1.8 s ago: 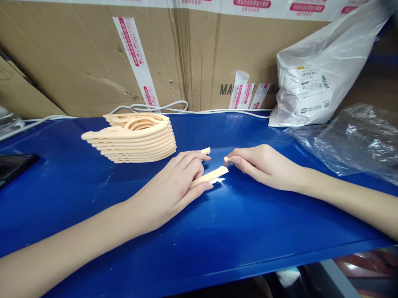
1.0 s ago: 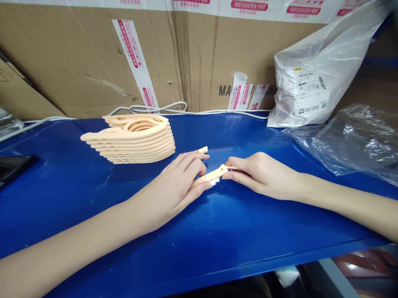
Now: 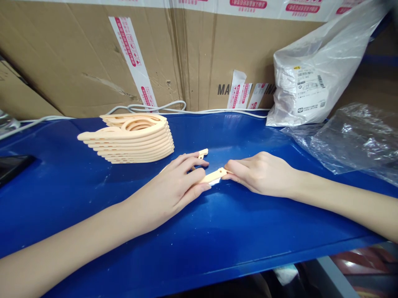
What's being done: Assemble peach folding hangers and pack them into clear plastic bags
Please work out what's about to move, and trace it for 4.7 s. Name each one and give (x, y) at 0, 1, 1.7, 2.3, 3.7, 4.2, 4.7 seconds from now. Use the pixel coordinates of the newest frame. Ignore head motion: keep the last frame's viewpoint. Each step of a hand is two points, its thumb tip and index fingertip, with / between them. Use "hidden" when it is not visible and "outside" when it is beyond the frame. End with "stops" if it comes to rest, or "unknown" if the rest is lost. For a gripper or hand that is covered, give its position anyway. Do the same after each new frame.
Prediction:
peach folding hanger: (206, 174) (207, 176) (206, 177) (204, 181) (196, 192) (199, 184) (206, 179)
left hand: (208, 185)/(206, 190) (210, 185)/(201, 196) (209, 187)/(200, 199) (211, 190)/(189, 198) (197, 172)/(196, 163) (202, 182)/(202, 172) (181, 171)/(204, 166)
right hand: (225, 177)/(235, 176) (227, 175)/(239, 174) (225, 185)/(237, 175) (224, 195)/(236, 185) (232, 214)/(237, 212) (231, 188)/(221, 194) (232, 171)/(223, 179)

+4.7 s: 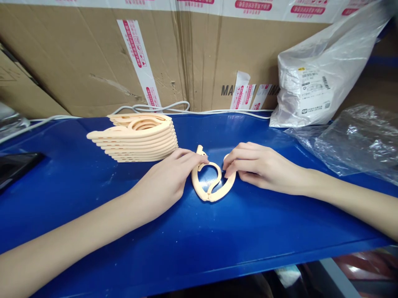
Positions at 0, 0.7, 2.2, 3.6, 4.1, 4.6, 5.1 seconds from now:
peach folding hanger: (211, 178) (226, 178) (214, 177) (216, 170) (136, 111) (137, 116) (137, 118)
left hand: (187, 170)/(209, 165) (210, 185)/(217, 169) (222, 209)/(209, 157) (212, 190)/(222, 143) (136, 119)/(138, 91) (135, 126)/(140, 100) (134, 128)/(140, 101)
right hand: (238, 171)/(228, 178) (234, 166)/(228, 171) (229, 174)/(242, 181) (238, 147)/(228, 144) (234, 156)/(227, 141) stops

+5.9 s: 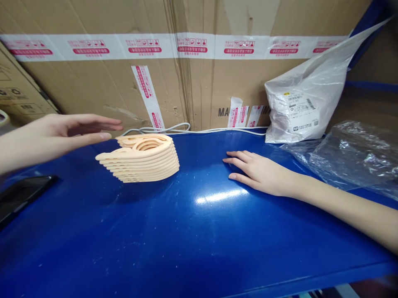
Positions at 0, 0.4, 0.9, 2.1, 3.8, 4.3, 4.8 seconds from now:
clear plastic bag: (356, 155) (356, 155) (356, 155) (356, 155) hidden hidden (302, 162)
left hand: (117, 133)/(120, 125) (127, 138)/(126, 133) (128, 138)/(126, 135) (206, 216)/(217, 186) (204, 217)/(212, 188) unknown

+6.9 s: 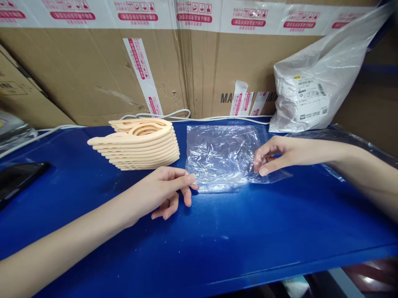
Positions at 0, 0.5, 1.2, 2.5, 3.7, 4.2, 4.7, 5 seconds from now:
peach folding hanger: (136, 132) (136, 132) (136, 132) (136, 132) (136, 132) (141, 129) (152, 120) (213, 187)
clear plastic bag: (230, 158) (233, 160) (232, 170) (241, 186) (241, 184) (247, 190) stops
left hand: (201, 176)/(196, 189) (201, 186)/(187, 202) (205, 199)/(213, 176) (203, 193)/(206, 165) (167, 155)/(186, 120) (151, 138)/(141, 108) (170, 146)/(143, 100) (228, 219)/(206, 157)

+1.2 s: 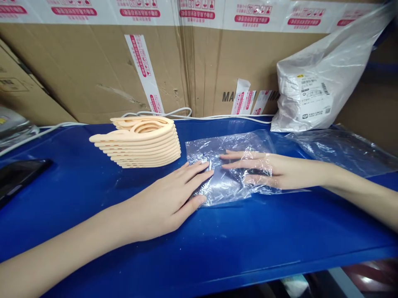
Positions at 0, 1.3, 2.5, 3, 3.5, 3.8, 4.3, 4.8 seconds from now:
peach folding hanger: (138, 129) (138, 129) (138, 129) (143, 127) (156, 117) (216, 184) (218, 168) (220, 170)
clear plastic bag: (235, 168) (243, 185) (244, 182) (250, 188) stops
left hand: (207, 197)/(215, 174) (205, 191)/(208, 163) (170, 152)/(190, 117) (154, 135)/(143, 105) (173, 143)/(146, 97) (231, 216)/(209, 155) (217, 200)/(206, 142) (215, 200)/(209, 144)
right hand: (245, 182)/(222, 168) (241, 197)/(218, 161) (275, 160)/(265, 152) (271, 138)/(269, 135) (263, 142)/(258, 142) (247, 185)/(251, 191) (247, 167)/(255, 176) (249, 174)/(254, 178)

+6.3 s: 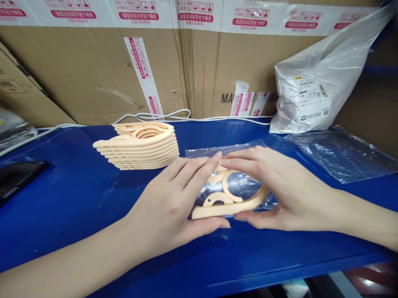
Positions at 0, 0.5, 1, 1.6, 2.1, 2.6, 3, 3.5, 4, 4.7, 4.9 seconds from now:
peach folding hanger: (227, 192) (297, 136) (259, 160) (230, 160) (221, 162) (214, 165) (213, 163) stops
left hand: (229, 224)/(220, 158) (211, 206)/(214, 166) (210, 208)/(215, 172) (209, 205)/(228, 188) (207, 209)/(227, 192) (190, 210)/(229, 201) (201, 205)/(228, 197) (201, 204)/(228, 197) (191, 206)/(228, 197) (159, 136)/(163, 106) (155, 136)/(148, 115)
right hand: (236, 215)/(217, 165) (296, 140)/(280, 110) (262, 168)/(243, 144) (251, 167)/(238, 144) (243, 169)/(233, 144) (239, 171)/(230, 151) (243, 165)/(234, 146) (241, 166)/(231, 151) (244, 164)/(234, 150) (249, 155)/(231, 143) (249, 155)/(232, 142)

